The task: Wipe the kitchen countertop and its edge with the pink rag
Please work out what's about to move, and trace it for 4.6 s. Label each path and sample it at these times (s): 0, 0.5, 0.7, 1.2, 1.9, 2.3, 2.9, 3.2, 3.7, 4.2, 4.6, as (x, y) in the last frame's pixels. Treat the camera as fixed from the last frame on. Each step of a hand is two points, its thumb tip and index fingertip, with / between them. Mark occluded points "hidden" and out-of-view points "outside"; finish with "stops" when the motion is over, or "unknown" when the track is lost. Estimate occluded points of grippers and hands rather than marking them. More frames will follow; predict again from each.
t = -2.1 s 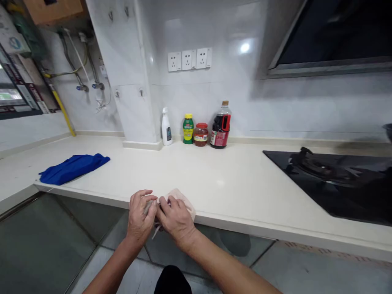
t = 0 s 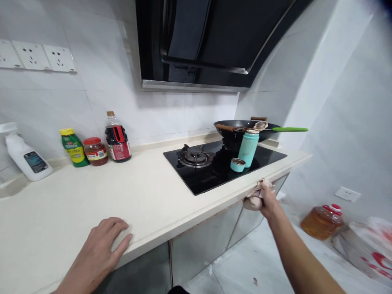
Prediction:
pink rag with purple print: hidden (227, 223) (251, 210) (218, 187) (209, 171) (203, 176) (171, 212) (218, 198) (200, 194) (155, 230) (170, 194)
left hand: (129, 239)/(128, 228) (128, 240)/(128, 231) (129, 240)/(128, 230) (128, 239)/(127, 232) (123, 241)/(124, 238) (124, 239)/(125, 236) (119, 236)/(119, 234) (121, 237)/(120, 236) (121, 238)/(121, 236) (118, 240)/(118, 239) (121, 247)/(121, 242)

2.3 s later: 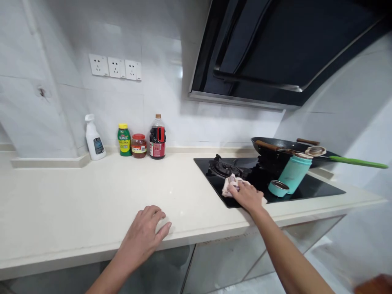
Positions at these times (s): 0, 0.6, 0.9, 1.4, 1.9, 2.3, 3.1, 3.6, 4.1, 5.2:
pink rag with purple print: (238, 189) (206, 214) (256, 215) (234, 205) (190, 226) (201, 197) (142, 183) (171, 216) (180, 215) (179, 211)
left hand: (167, 224)/(166, 221) (163, 220)/(161, 218) (164, 221)/(162, 220) (164, 222)/(163, 220) (162, 223)/(161, 223) (163, 230)/(163, 225) (161, 227)/(160, 213) (176, 244)/(170, 202) (182, 243)/(175, 208) (181, 252)/(175, 206)
right hand: (229, 187)/(236, 184) (212, 218)/(207, 211) (258, 217)/(258, 214) (227, 204)/(230, 196) (197, 228)/(194, 212) (201, 198)/(205, 192) (141, 185)/(146, 174) (174, 208)/(173, 197) outside outside

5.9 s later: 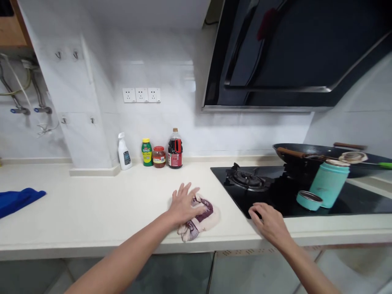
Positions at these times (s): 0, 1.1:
pink rag with purple print: (198, 217) (206, 186)
left hand: (206, 213)/(199, 197) (219, 187)/(214, 180)

